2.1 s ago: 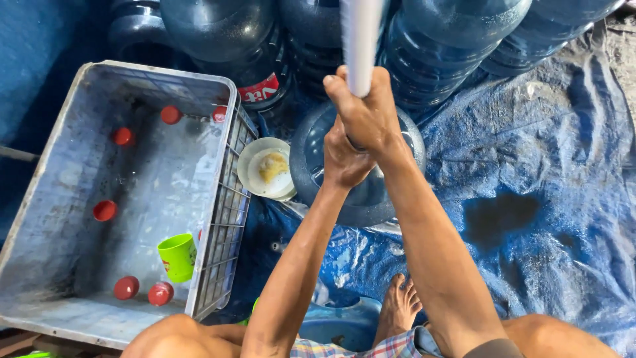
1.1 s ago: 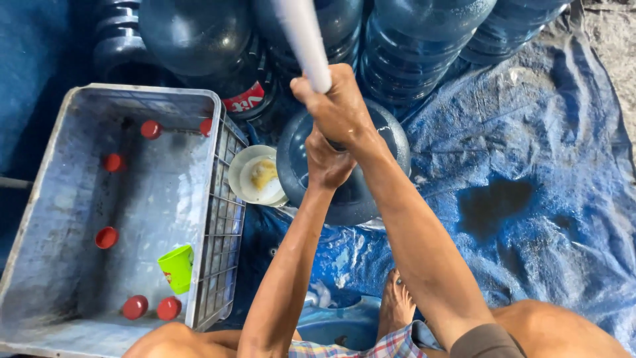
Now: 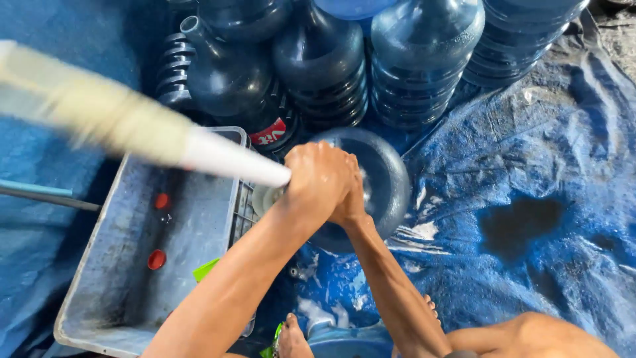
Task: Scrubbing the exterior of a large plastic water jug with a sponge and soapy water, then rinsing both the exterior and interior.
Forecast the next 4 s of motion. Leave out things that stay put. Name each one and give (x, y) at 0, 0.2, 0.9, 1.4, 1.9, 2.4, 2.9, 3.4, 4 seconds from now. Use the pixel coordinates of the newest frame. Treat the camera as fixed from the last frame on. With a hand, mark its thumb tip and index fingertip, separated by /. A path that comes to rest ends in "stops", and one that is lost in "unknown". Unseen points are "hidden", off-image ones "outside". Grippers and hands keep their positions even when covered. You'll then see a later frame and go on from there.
long white pipe-handled scrubbing brush: (253, 167) (225, 223) (282, 306) (301, 314) (313, 331) (312, 319) (312, 312) (316, 329) (314, 319)
left hand: (334, 159)/(327, 170) (337, 177)/(318, 185) (317, 282)/(293, 252) (301, 348)/(282, 320) (297, 340)/outside (305, 337)/(286, 330) (313, 332)/(292, 332) (298, 356)/(281, 343) (311, 345)/(289, 342)
right hand: (307, 190)/(320, 165) (299, 199)/(306, 178) (306, 258)/(293, 248) (311, 281)/(302, 276) (327, 281)/(307, 256) (330, 271)/(306, 253) (321, 277)/(308, 269) (320, 276)/(313, 279) (329, 270)/(317, 262)

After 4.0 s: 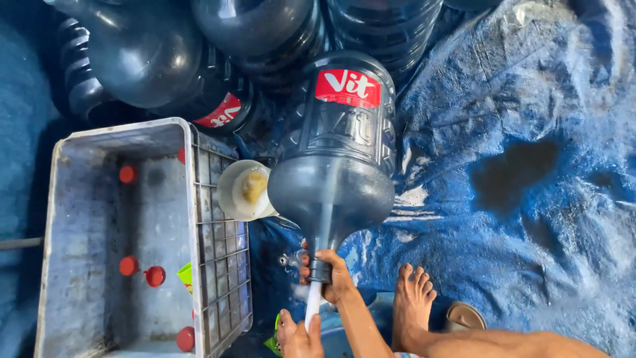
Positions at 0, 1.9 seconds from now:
large blue water jug with red Vit label: (335, 149) (321, 162)
right hand: (318, 254)/(305, 246) (293, 265)/(296, 268)

